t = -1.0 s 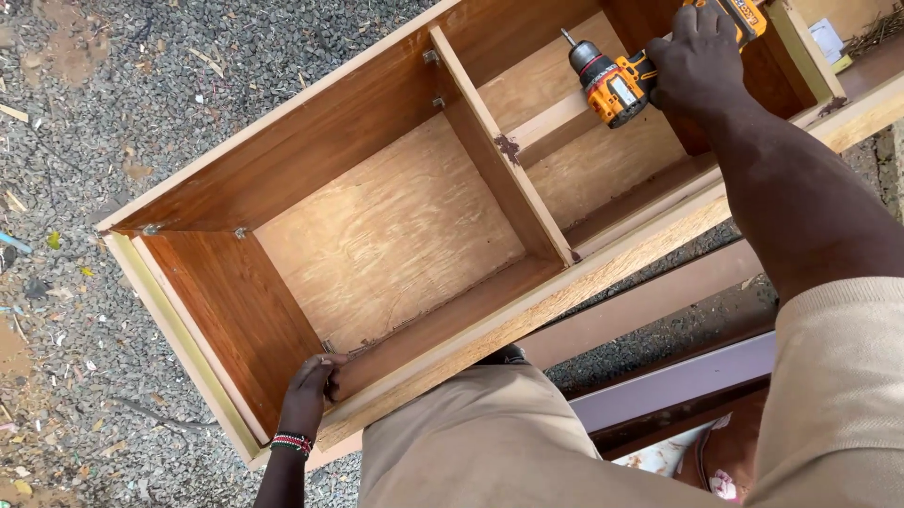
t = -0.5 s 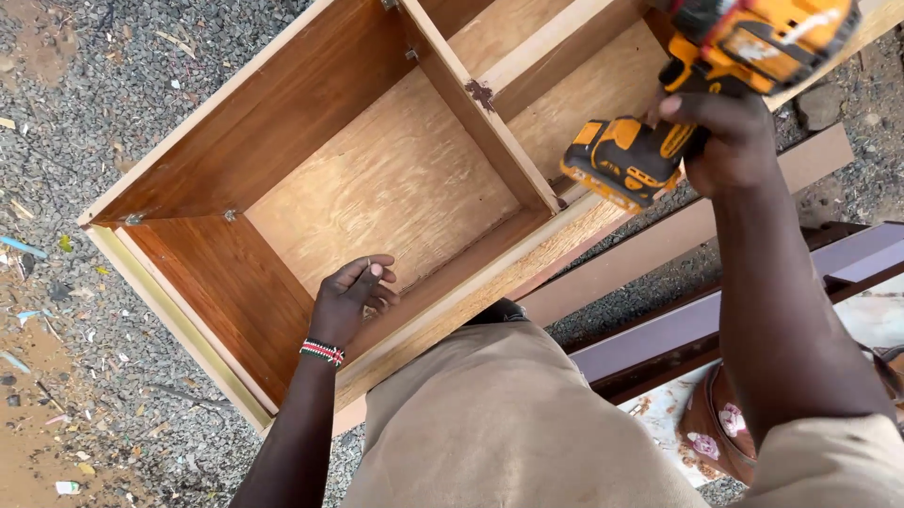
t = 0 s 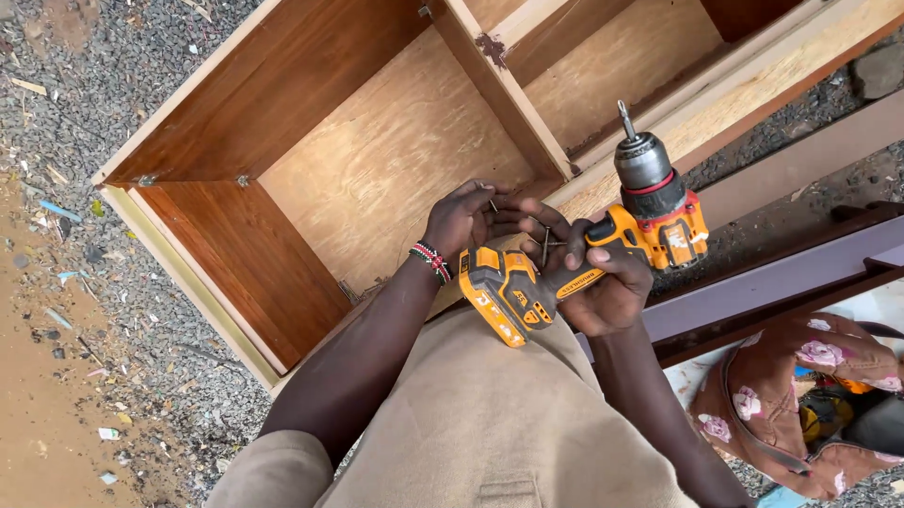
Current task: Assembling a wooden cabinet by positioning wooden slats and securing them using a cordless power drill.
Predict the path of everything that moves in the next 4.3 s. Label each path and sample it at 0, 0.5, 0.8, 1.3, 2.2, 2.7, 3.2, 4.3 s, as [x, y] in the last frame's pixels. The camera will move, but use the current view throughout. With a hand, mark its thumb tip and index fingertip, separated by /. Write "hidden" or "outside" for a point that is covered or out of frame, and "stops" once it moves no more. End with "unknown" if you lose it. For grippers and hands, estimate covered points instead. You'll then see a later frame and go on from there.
orange and black cordless drill: [614, 243] [572, 250] [546, 241] [569, 238] [622, 328] [576, 360] [582, 354] [652, 293]
thin metal screw: [492, 205] [495, 224] [497, 235] [506, 241] [523, 253] [530, 266] [539, 258] [596, 218]
thin metal screw: [545, 247] [532, 241] [560, 227] [524, 201] [468, 160] stops
left hand: [495, 189]/[508, 188] [506, 215]/[529, 222] [512, 237]/[513, 236] [482, 192]/[488, 194] [531, 250]/[547, 254] [531, 249]/[543, 254] [546, 243]/[554, 251] [598, 204]/[621, 206]
right hand: [592, 261]/[579, 271] [550, 263]/[509, 234] [533, 263]/[500, 248] [557, 248]/[529, 243] [594, 355]/[607, 361] [559, 380]/[579, 335] [563, 377]/[587, 328] [616, 278]/[624, 309]

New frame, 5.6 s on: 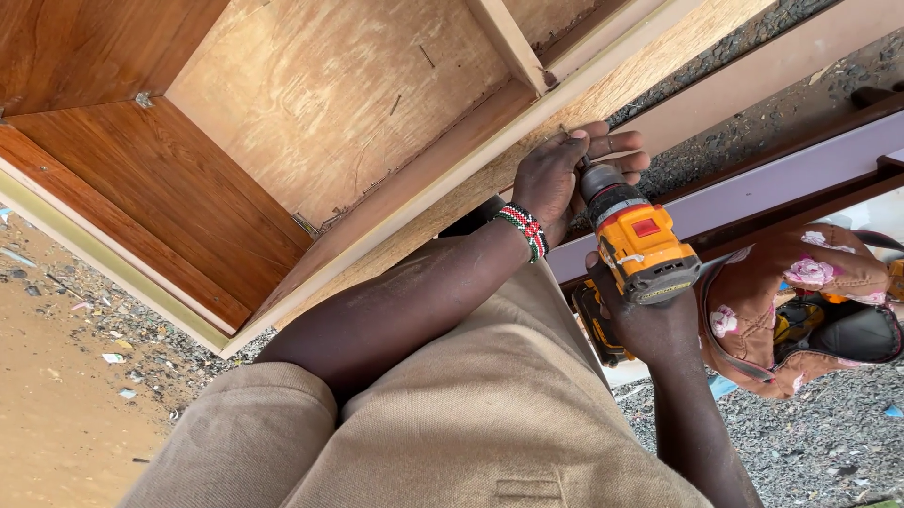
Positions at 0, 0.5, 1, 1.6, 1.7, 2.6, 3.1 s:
left hand: [584, 133]/[609, 127] [588, 129]/[610, 124] [592, 130]/[613, 125] [565, 127]/[577, 140] [558, 134]/[575, 135] [583, 142]/[593, 140] [583, 135]/[588, 138]
right hand: [587, 245]/[606, 270] [582, 245]/[602, 268] [583, 250]/[594, 267] [594, 247]/[594, 248] [590, 253]/[595, 255] [571, 261]/[585, 258] [575, 262]/[587, 258]

